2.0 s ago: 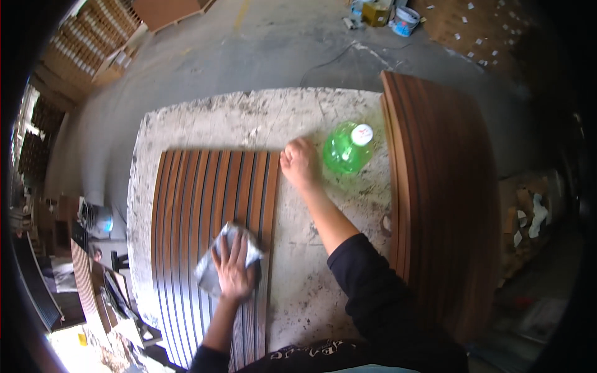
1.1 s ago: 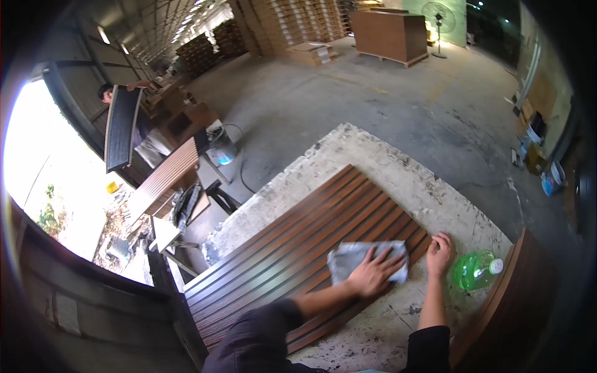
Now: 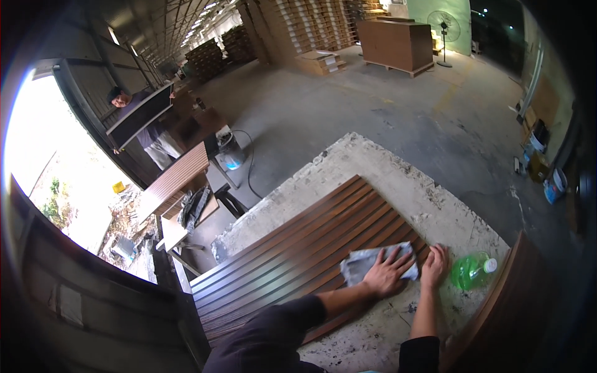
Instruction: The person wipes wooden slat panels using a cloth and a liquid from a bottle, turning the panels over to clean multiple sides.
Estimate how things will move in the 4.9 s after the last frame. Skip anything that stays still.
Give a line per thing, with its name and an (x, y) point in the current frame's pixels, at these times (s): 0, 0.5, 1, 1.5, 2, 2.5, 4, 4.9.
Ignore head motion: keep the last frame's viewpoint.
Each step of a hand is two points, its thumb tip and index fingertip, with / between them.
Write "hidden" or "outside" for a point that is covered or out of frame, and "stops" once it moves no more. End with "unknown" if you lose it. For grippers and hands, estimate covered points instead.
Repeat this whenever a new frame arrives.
grey cleaning cloth: (378, 265) (337, 298) (362, 245) (329, 285) (340, 271) (369, 252) (374, 234) (329, 262)
left hand: (404, 282)/(413, 259) (352, 318)/(363, 294) (374, 253)/(383, 233) (333, 303)/(347, 281) (345, 290)/(361, 272) (377, 272)/(392, 255) (390, 237)/(394, 224) (340, 263)/(347, 250)

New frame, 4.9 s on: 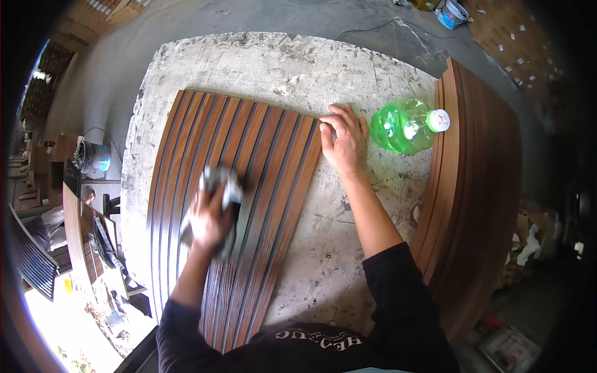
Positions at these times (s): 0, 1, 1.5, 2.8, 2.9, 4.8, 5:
grey cleaning cloth: (214, 210) (201, 212) (201, 190) (213, 265) (221, 290) (282, 164) (257, 269)
left hand: (226, 200)/(222, 181) (212, 201)/(205, 182) (215, 176)/(211, 157) (222, 243)/(214, 224) (229, 279)/(223, 261) (296, 141)/(288, 132) (272, 248)/(264, 237)

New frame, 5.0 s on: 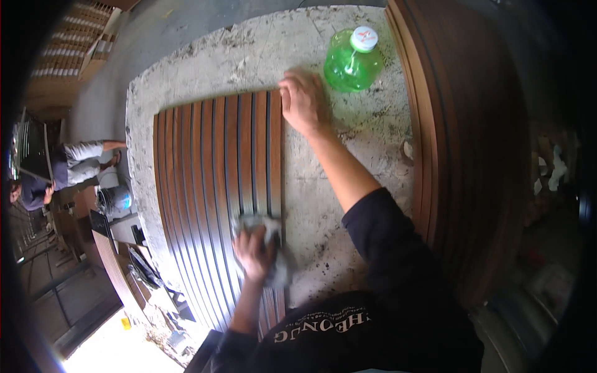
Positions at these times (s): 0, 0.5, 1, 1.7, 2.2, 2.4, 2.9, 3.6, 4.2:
grey cleaning cloth: (261, 249) (247, 143) (275, 319) (263, 333) (256, 291) (252, 269) (254, 282) (251, 264) (255, 250)
left hand: (271, 226)/(260, 217) (265, 121)/(259, 110) (287, 309)/(278, 304) (268, 323)/(258, 319) (265, 279)/(260, 271) (258, 254)/(256, 246) (259, 271)/(258, 260) (254, 245)/(248, 237) (259, 230)/(252, 229)
right hand: (282, 89)/(283, 88) (284, 89)/(280, 78) (276, 194)/(280, 159) (275, 196)/(275, 167) (277, 205)/(277, 177) (277, 208)/(276, 180) (278, 215)/(275, 187) (274, 218)/(272, 190) (274, 212)/(271, 185)

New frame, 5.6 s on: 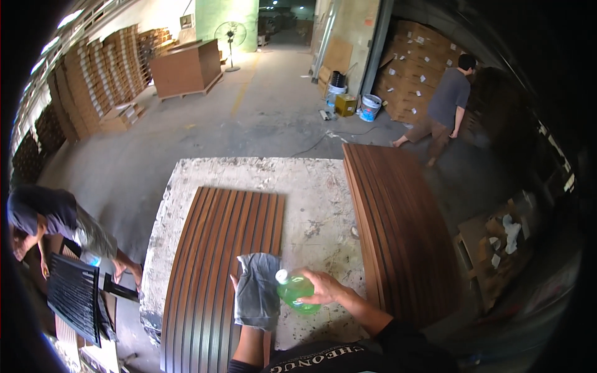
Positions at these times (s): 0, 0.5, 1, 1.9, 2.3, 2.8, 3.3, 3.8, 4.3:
grey cleaning cloth: (257, 290) (250, 298) (255, 294) (246, 292) (248, 328) (247, 328) (247, 315) (246, 273) (245, 266)
green plastic bottle with white cap: (298, 292) (294, 285) (299, 281) (313, 240) stops
left hand: (230, 273)/(257, 260) (239, 276)/(252, 268) (237, 274)/(250, 265) (259, 294)/(254, 279) (259, 331)/(255, 316) (256, 327)/(256, 313) (256, 319)/(257, 305) (256, 282)/(257, 266) (255, 269)/(252, 253)
right hand: (299, 300)/(292, 273) (288, 288)/(279, 279) (300, 277)/(287, 271) (313, 261)/(330, 244) (277, 262)/(280, 243) stops

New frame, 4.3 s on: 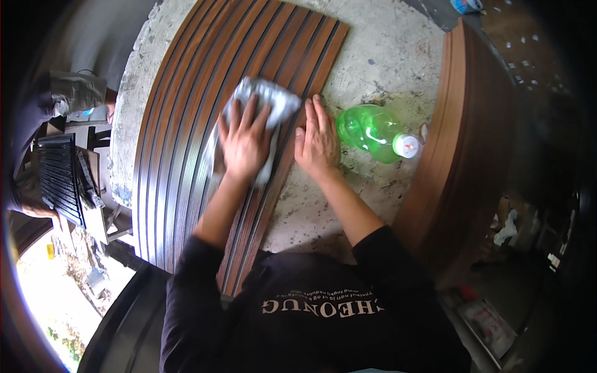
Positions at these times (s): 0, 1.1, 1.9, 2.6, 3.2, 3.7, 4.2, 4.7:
grey cleaning cloth: (250, 126) (208, 125) (221, 113) (178, 79) (169, 98) (172, 93) (194, 116) (286, 60)
green plastic bottle with white cap: (374, 132) (370, 132) (317, 91) (282, 47) (254, 22) (316, 103) (413, 61) (415, 74)
left hand: (265, 132)/(267, 108) (228, 118)/(218, 99) (225, 106)/(228, 88) (161, 79)/(170, 73) (153, 96)/(150, 95) (153, 89)/(151, 89) (216, 125)/(220, 104) (306, 70)/(315, 54)
right hand: (299, 128)/(311, 102) (366, 145)/(409, 132) (331, 99)/(353, 56) (294, 55)/(290, 33) (261, 33)/(263, 16) (319, 106)/(319, 75) (398, 73)/(427, 64) (341, 66)/(364, 51)

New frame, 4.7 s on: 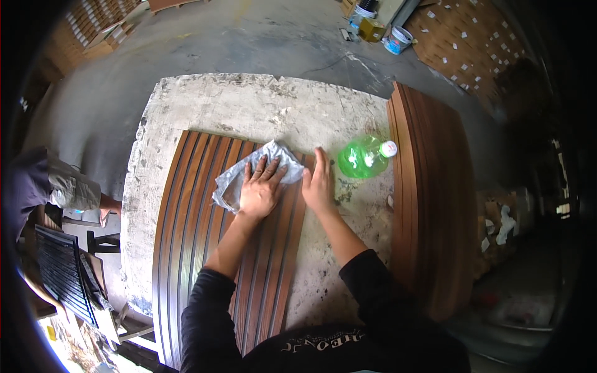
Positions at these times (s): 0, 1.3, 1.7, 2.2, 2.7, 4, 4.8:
grey cleaning cloth: (257, 174) hidden (327, 254) (154, 205) (232, 209) (214, 279) (201, 263)
brown wooden slat panel: (227, 242) (214, 212) (207, 239) (224, 278) (229, 276) (221, 294) (222, 257)
left hand: (275, 180)/(279, 163) (188, 299)/(173, 290) (351, 250)/(347, 235) (188, 190)/(181, 187) (259, 236)/(253, 230) (232, 291)/(229, 282) (224, 258)/(218, 245)
right hand: (304, 169)/(319, 150) (285, 176)/(286, 172) (315, 260)/(309, 254) (325, 286)/(318, 258) (316, 289)/(314, 276) (286, 241)/(287, 227) (271, 173)/(279, 156)

